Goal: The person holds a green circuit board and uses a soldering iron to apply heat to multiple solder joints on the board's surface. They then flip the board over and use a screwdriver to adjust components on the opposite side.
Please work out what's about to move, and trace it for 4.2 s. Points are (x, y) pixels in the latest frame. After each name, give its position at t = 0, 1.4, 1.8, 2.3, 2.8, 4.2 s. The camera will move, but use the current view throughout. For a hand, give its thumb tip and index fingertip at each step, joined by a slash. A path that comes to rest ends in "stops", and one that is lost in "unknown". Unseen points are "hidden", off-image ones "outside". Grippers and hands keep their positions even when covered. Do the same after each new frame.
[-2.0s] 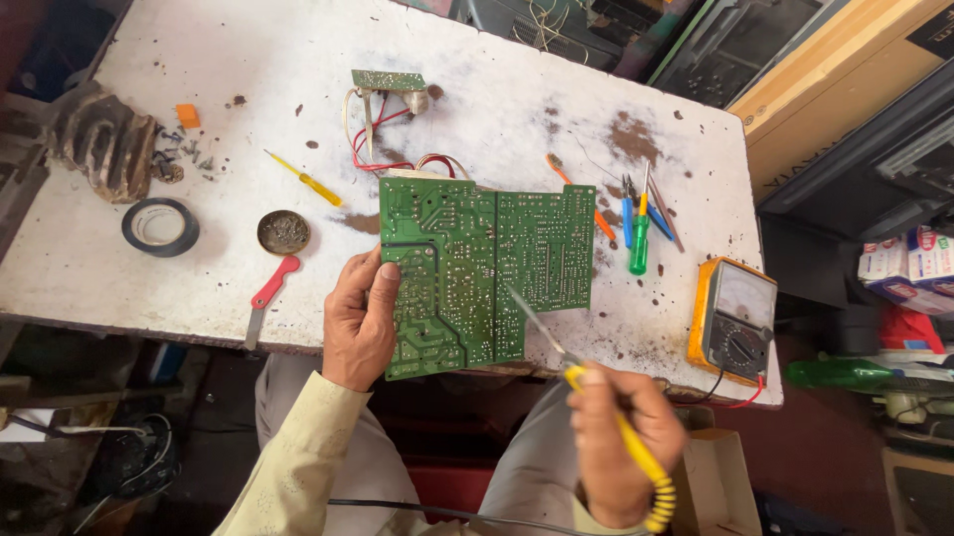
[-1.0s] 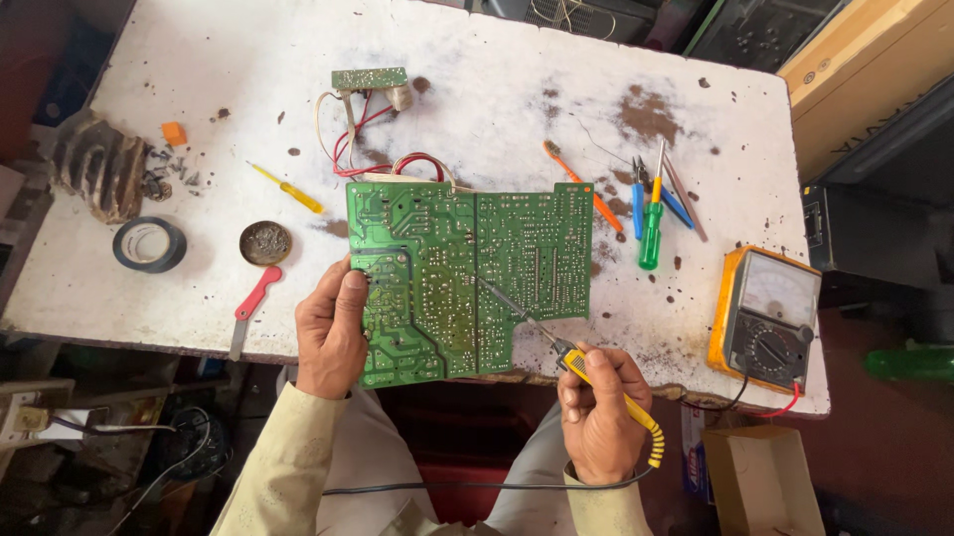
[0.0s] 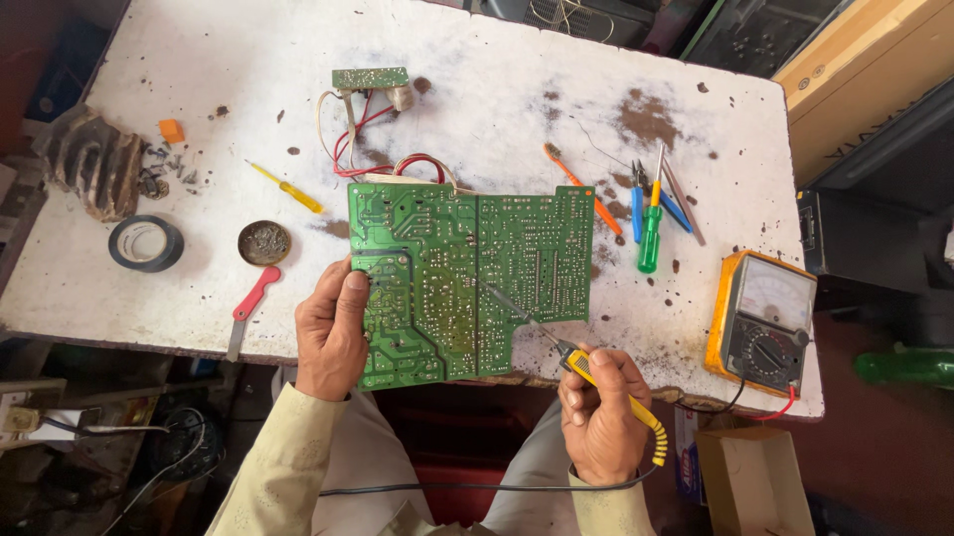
yellow soldering iron: (575, 360) (588, 362) (579, 360) (574, 373) (683, 430) (588, 377)
left hand: (358, 280)/(374, 253) (367, 277)/(380, 250) (367, 277)/(380, 249) (365, 276)/(378, 250) (363, 274)/(376, 247) (377, 275)/(387, 242)
right hand: (601, 356)/(586, 354) (613, 358)/(604, 355) (602, 355)/(591, 352) (592, 376)/(589, 365) (708, 431)/(687, 424) (609, 376)/(602, 361)

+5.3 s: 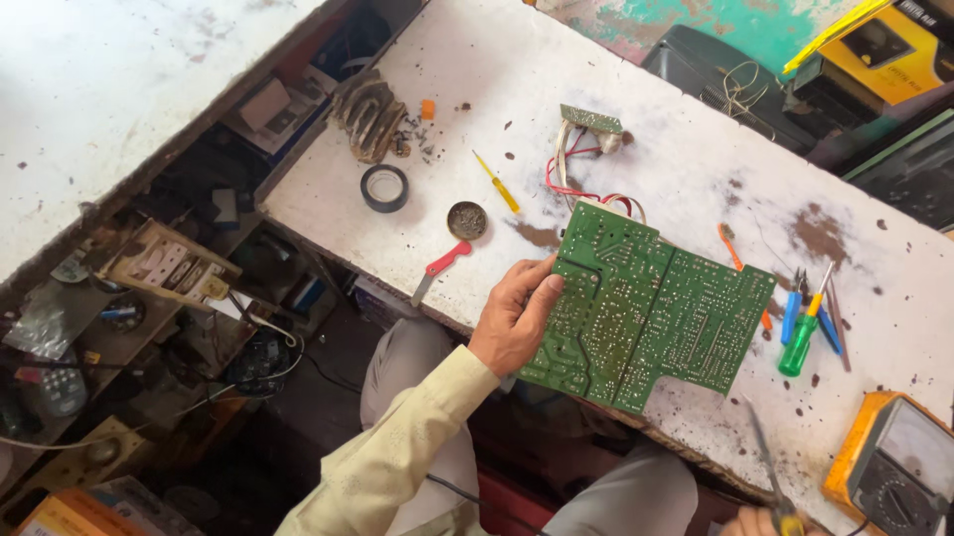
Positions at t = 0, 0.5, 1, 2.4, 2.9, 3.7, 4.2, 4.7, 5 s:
large circuit board with attached wires: (644, 313) (671, 316) (671, 330) (627, 326) (628, 326) (622, 324) (612, 324) stops
yellow soldering iron: (784, 514) (562, 249) (577, 248) (699, 441) (699, 447) (686, 456) outside (671, 446) (671, 446)
left hand: (558, 282)/(567, 254) (583, 290)/(592, 269) (602, 301)/(610, 285) (542, 289)/(556, 265) (543, 290)/(556, 267) (535, 286)/(549, 264) (527, 287)/(541, 265) stops
right hand: (779, 455)/(767, 443) (565, 240)/(560, 230) (585, 238)/(578, 232) (727, 446)/(712, 433) (728, 450)/(715, 438) (705, 464)/(703, 450) outside/(751, 534) (697, 455)/(686, 445) (697, 455)/(686, 444)

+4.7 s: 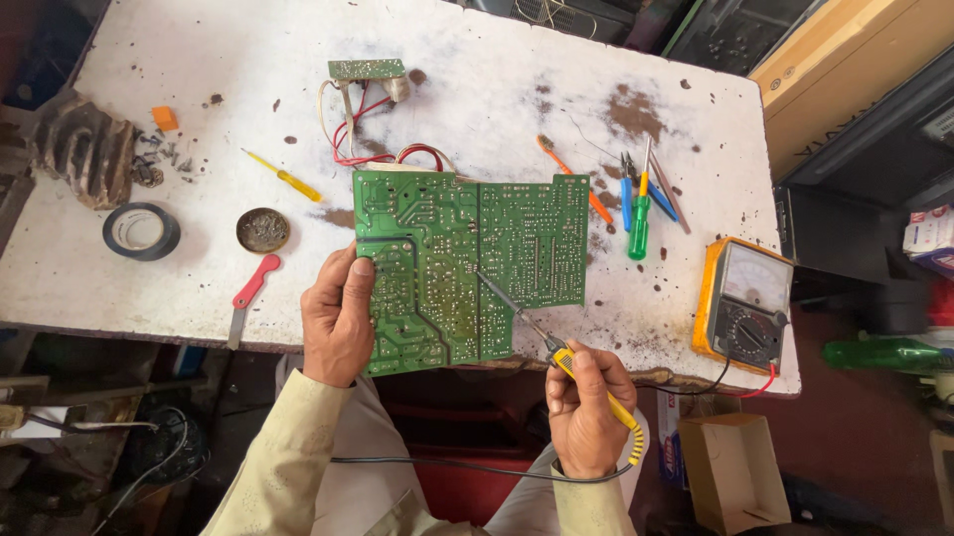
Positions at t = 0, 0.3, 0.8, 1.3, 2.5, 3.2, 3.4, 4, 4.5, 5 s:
yellow soldering iron: (563, 359) (564, 358) (564, 361) (662, 422) (564, 357) (560, 363) (562, 362) (596, 385) (582, 392) (547, 384)
right hand: (586, 357)/(576, 352) (587, 357)/(577, 351) (586, 356)/(574, 350) (682, 414)/(660, 408) (590, 352)/(571, 348) (584, 360)/(569, 356) (585, 359)/(571, 355) (621, 390)/(605, 382) (598, 400)/(601, 386) (549, 385)/(558, 367)

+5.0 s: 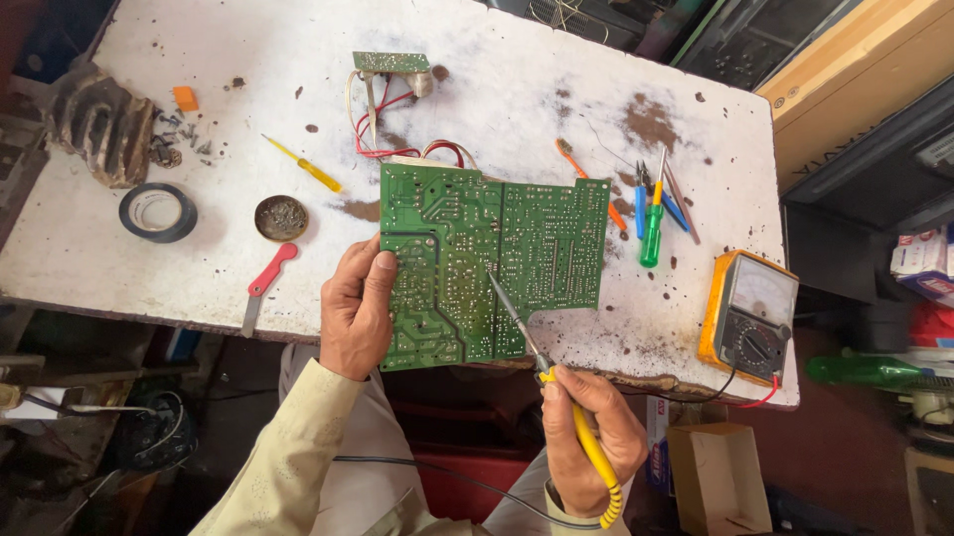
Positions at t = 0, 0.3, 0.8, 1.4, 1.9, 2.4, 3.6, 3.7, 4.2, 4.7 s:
yellow soldering iron: (555, 387) (540, 392) (555, 393) (577, 355) (570, 368) (556, 376) (651, 414) (663, 428) (574, 359) (573, 354)
right hand: (556, 388)/(566, 370) (540, 391)/(554, 375) (559, 394)/(568, 378) (603, 354)/(588, 350) (590, 366)/(582, 355) (565, 373)/(569, 358) (679, 416)/(659, 408) (686, 422)/(664, 417) (598, 359)/(587, 356) (599, 351)/(586, 351)

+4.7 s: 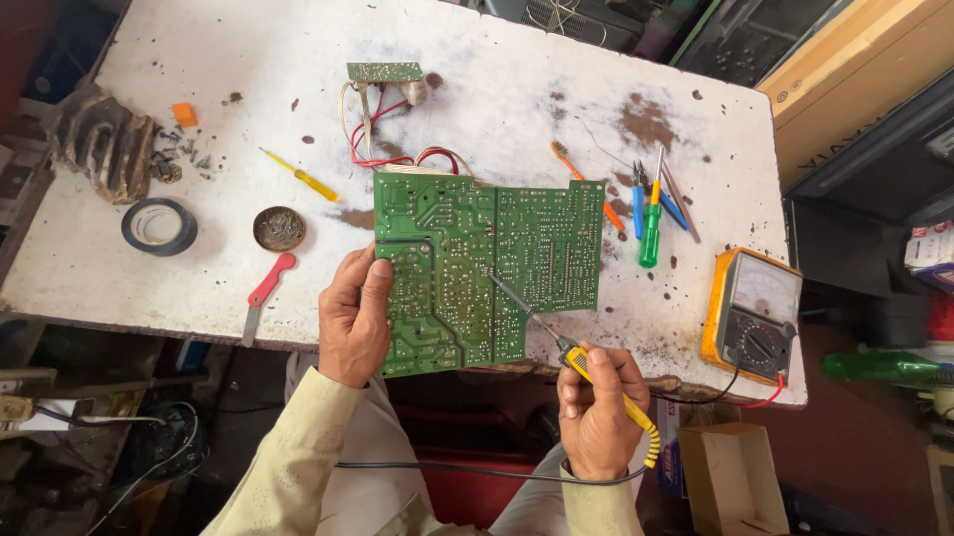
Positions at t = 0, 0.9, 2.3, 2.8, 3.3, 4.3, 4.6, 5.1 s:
large circuit board with attached wires: (484, 272) (485, 272) (484, 275) (484, 277) (484, 277) (479, 263) (474, 256) (474, 256)
yellow soldering iron: (575, 357) (561, 383) (549, 397) (532, 385) (528, 380) (672, 420) (560, 416) (155, 318)
left hand: (383, 266)/(393, 239) (385, 267)/(394, 238) (384, 267)/(394, 240) (384, 269)/(396, 241) (385, 267)/(397, 240) (375, 251)/(385, 222) (355, 284)/(330, 244) (190, 334)/(191, 325)
right hand: (601, 354)/(588, 354) (570, 384)/(574, 370) (556, 400)/(563, 394) (532, 383)/(544, 375) (528, 374)/(539, 374) (694, 417)/(676, 411) (557, 428)/(577, 396) (286, 444)/(282, 390)

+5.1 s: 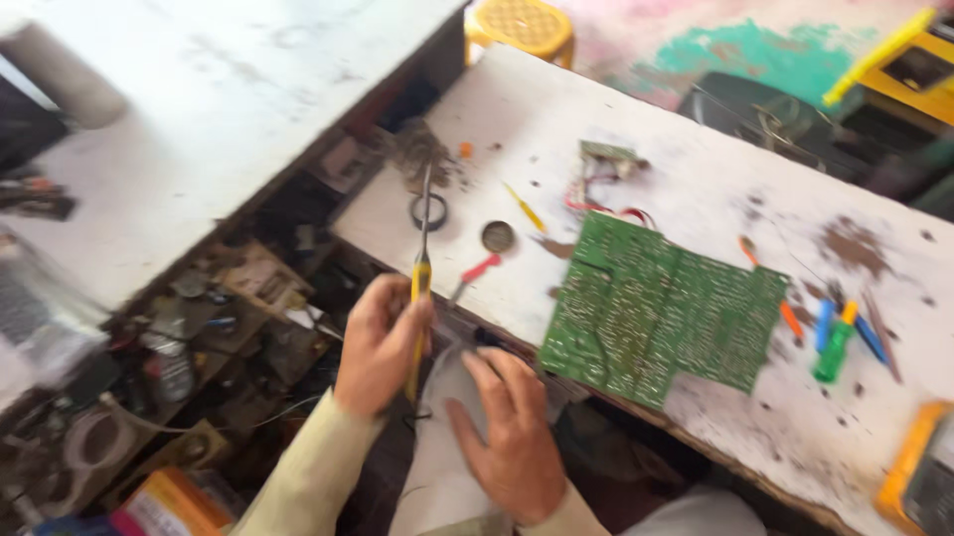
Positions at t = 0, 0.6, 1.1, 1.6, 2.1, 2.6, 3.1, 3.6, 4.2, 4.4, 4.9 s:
large circuit board with attached wires: (659, 310) (659, 310) (659, 326) (714, 240) (668, 360) (654, 345) (656, 346) (641, 346) (671, 313) (653, 309) (655, 319)
yellow soldering iron: (420, 280) (388, 199) (402, 214) stops
left hand: (426, 301)/(425, 297) (403, 211)/(392, 191) (573, 304)/(570, 277) (659, 277)/(691, 205) (681, 490)/(695, 468) (657, 469)/(671, 454) (605, 472)/(649, 453) (520, 346)/(566, 370) (577, 244)/(614, 233) (551, 288)/(556, 276) (600, 272)/(582, 235)
right hand: (457, 408)/(474, 363) (660, 412)/(678, 405) (715, 389)/(752, 375) (684, 371)/(688, 346) (750, 460)/(728, 434) (724, 437)/(704, 426) (781, 456)/(765, 428) (688, 408)/(698, 380) (756, 368)/(772, 361) (728, 356)/(750, 353) (649, 413)/(654, 411)

